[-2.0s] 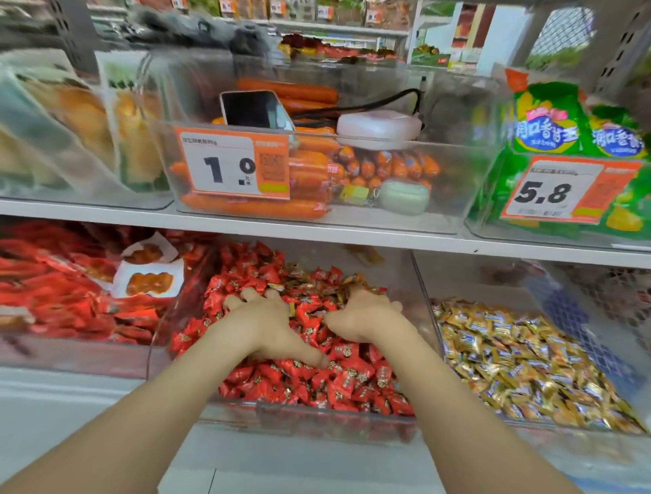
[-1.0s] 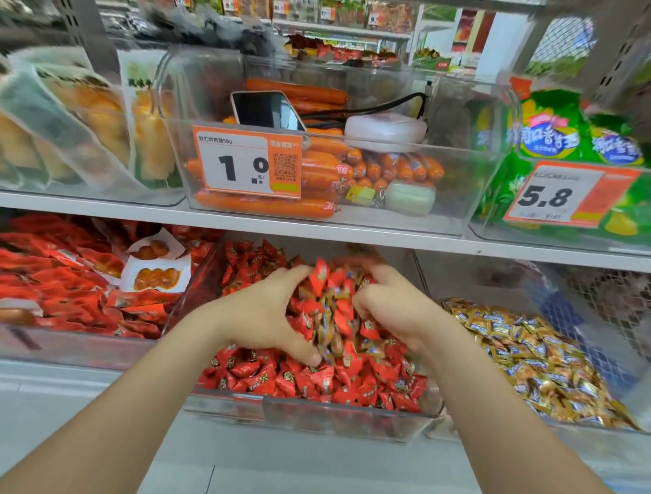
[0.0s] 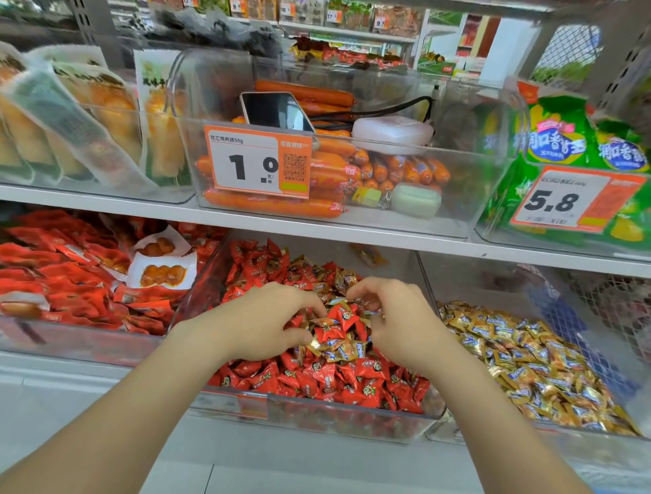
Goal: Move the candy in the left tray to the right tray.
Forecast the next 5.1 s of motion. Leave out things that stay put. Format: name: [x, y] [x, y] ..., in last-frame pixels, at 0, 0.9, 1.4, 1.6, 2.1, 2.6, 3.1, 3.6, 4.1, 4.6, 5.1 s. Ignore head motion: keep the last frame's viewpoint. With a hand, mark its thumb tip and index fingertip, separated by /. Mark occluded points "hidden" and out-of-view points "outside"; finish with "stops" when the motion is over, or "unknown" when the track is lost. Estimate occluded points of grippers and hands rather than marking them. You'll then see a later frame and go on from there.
handful of gold-wrapped candies: hidden hidden [352, 326] [369, 305] [371, 307] [372, 316] [359, 327] [346, 337] [363, 314] [346, 317] [374, 292]
handful of gold-wrapped candies: hidden [306, 302] [308, 330] [318, 321] [318, 330] [316, 311] [285, 314] [292, 326] [299, 312] [297, 306] hidden
left hand: [315, 334]/[329, 311] [289, 297]/[322, 306] [326, 361]/[326, 328] [326, 327]/[328, 328] [330, 339]/[330, 340] [323, 320]/[317, 315] [306, 324]/[307, 324] [313, 336]/[306, 332] [306, 326]/[315, 317] [320, 304]/[302, 323] [316, 319]/[315, 318]
right hand: [378, 316]/[347, 295] [367, 319]/[344, 323] [338, 333]/[332, 325] [363, 306]/[350, 292] [383, 302]/[358, 311] [351, 320]/[358, 330] [340, 287]/[353, 333] [321, 363]/[337, 351] [348, 312]/[346, 329] [333, 326]/[332, 330] [365, 292]/[355, 290]

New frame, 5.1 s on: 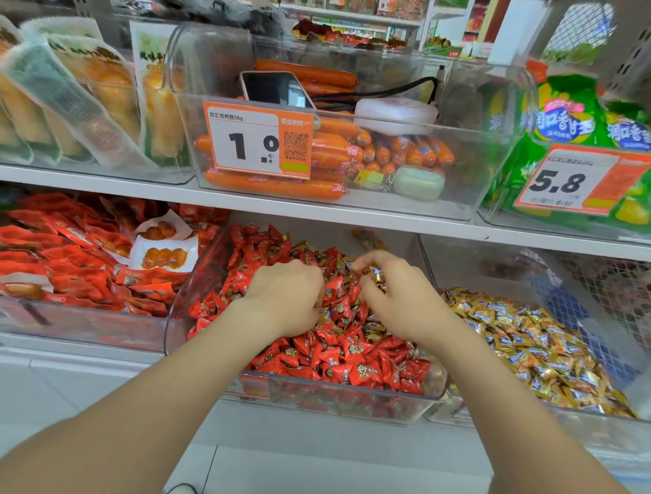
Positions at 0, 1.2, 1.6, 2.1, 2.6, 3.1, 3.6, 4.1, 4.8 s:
pile of red-wrapped candies: [325, 336] [325, 336] [325, 336] [325, 336] [325, 336] [311, 302] [312, 314] [316, 313] [317, 336]
handful of gold-wrapped candies: [375, 276] [336, 288] [419, 284] [538, 346] hidden hidden hidden hidden hidden
handful of gold-wrapped candies: hidden [282, 281] [321, 272] [424, 298] [529, 325] hidden hidden hidden hidden
left hand: [317, 303]/[316, 302] [303, 288]/[305, 288] [330, 266]/[324, 274] [575, 317]/[554, 323] [530, 344]/[522, 331] [312, 312]/[262, 276] [318, 301]/[249, 268] [349, 289]/[301, 279] [318, 344]/[312, 268]
right hand: [367, 276]/[357, 274] [323, 293]/[329, 290] [403, 289]/[409, 311] [508, 367]/[503, 322] [558, 336]/[538, 325] [319, 351]/[315, 305] [324, 302]/[350, 281] [329, 281]/[328, 283] [368, 315]/[345, 288]

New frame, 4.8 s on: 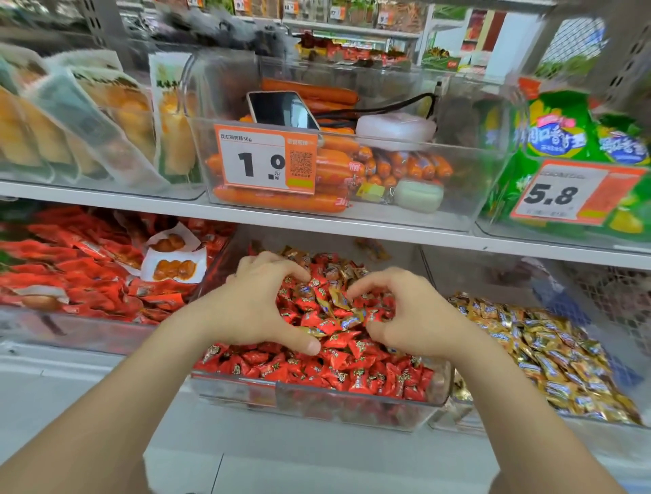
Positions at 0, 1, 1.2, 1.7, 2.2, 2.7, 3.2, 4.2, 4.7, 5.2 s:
handful of gold-wrapped candies: hidden hidden hidden [311, 286] [312, 306] [313, 325] [321, 323] [335, 318] [336, 301] [310, 272]
handful of gold-wrapped candies: hidden hidden hidden hidden hidden [340, 318] [347, 288] [377, 282] [374, 280] [384, 281]
left hand: [323, 352]/[317, 278] [318, 326]/[327, 306] [317, 329]/[322, 311] [311, 286]/[302, 291] [307, 277]/[297, 296] [336, 339]/[320, 324] [323, 313]/[309, 308] [335, 328]/[331, 312] [344, 302]/[338, 301] [318, 264]/[327, 267]
right hand: [371, 324]/[349, 297] [378, 291]/[348, 284] [353, 301]/[327, 285] [363, 278]/[346, 287] [358, 318]/[362, 327] [322, 329]/[343, 309] [348, 295]/[369, 304] [377, 287]/[382, 286] [372, 286]/[378, 289] [361, 269]/[368, 302]

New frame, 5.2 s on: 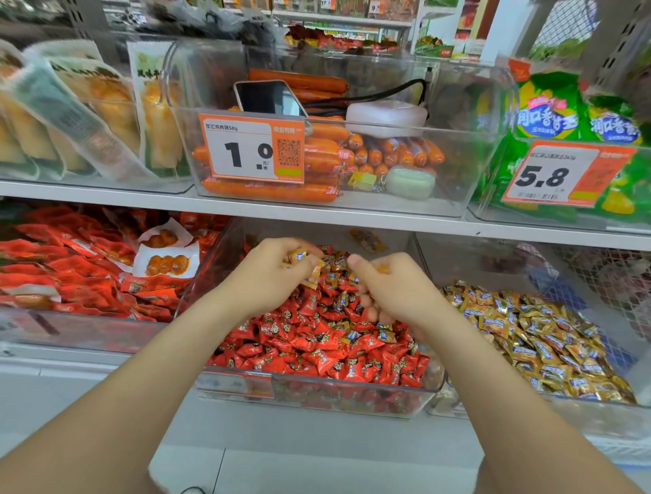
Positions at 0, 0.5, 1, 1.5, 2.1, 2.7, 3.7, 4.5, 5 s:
handful of gold-wrapped candies: [304, 263] [281, 253] [292, 258] [301, 263] [282, 252] [376, 300] hidden hidden hidden
handful of gold-wrapped candies: [378, 270] [361, 268] [347, 266] [335, 265] [348, 250] [484, 275] hidden hidden hidden
left hand: [312, 254]/[321, 258] [297, 250]/[302, 250] [285, 256]/[301, 244] [299, 267]/[299, 260] [297, 250]/[292, 262] [403, 298]/[403, 312] [446, 305]/[429, 315] [350, 340]/[347, 330] [292, 256]/[300, 269]
right hand: [355, 259]/[362, 292] [339, 292]/[346, 299] [355, 252]/[351, 261] [333, 274]/[328, 253] [331, 251]/[340, 250] [478, 272]/[483, 294] [486, 327]/[461, 317] [371, 318]/[361, 301] [372, 280]/[346, 278]

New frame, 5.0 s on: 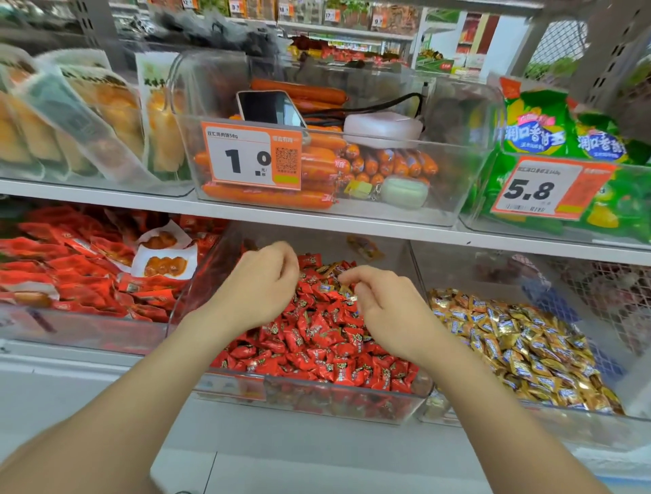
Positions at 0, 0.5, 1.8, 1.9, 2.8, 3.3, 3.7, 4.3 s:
handful of gold-wrapped candies: hidden hidden [297, 261] [299, 261] [342, 306] [334, 312] [347, 290] [464, 291]
handful of gold-wrapped candies: hidden [283, 288] [286, 260] [288, 263] [310, 306] [308, 311] [307, 284] [373, 296]
left hand: [289, 261]/[295, 274] [288, 300]/[290, 278] [272, 272]/[276, 262] [278, 276]/[284, 269] [297, 285]/[319, 282] [319, 330]/[313, 312] [308, 278]/[311, 281] [391, 293]/[393, 303]
right hand: [366, 286]/[340, 283] [314, 289]/[320, 280] [307, 271]/[291, 249] [307, 273]/[289, 253] [378, 290]/[356, 274] [315, 332]/[314, 297] [337, 291]/[340, 300] [464, 295]/[461, 309]

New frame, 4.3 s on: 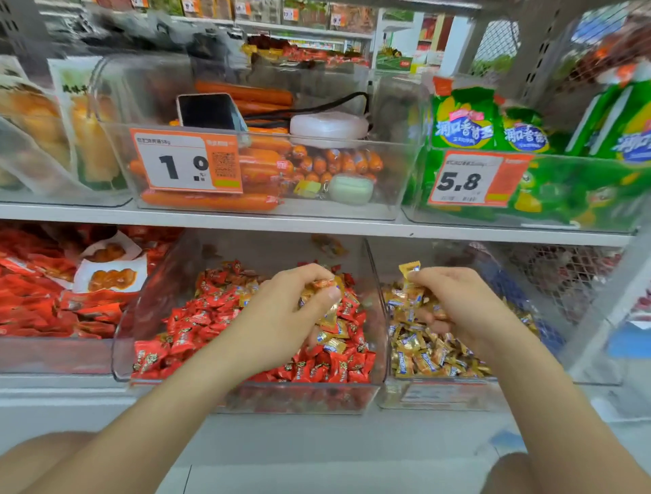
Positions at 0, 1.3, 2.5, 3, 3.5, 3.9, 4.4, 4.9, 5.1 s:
handful of gold-wrapped candies: hidden hidden [244, 284] [258, 292] [260, 298] [258, 283] [255, 288] [256, 289] [255, 280]
handful of gold-wrapped candies: hidden hidden hidden [290, 353] [295, 294] [306, 287] [303, 292] [305, 287] [305, 286]
left hand: [337, 288]/[339, 297] [259, 338]/[305, 311] [239, 279]/[258, 289] [235, 291]/[265, 276] [264, 300]/[267, 293] [258, 259]/[229, 295] [256, 297]/[266, 287] [260, 296]/[265, 291] [248, 265]/[239, 283]
right hand: [411, 284]/[409, 297] [318, 350]/[294, 318] [325, 325]/[292, 341] [285, 350]/[284, 344] [308, 292]/[301, 299] [328, 278]/[305, 275] [296, 300]/[302, 285] [298, 263]/[314, 287] [296, 274]/[287, 289]

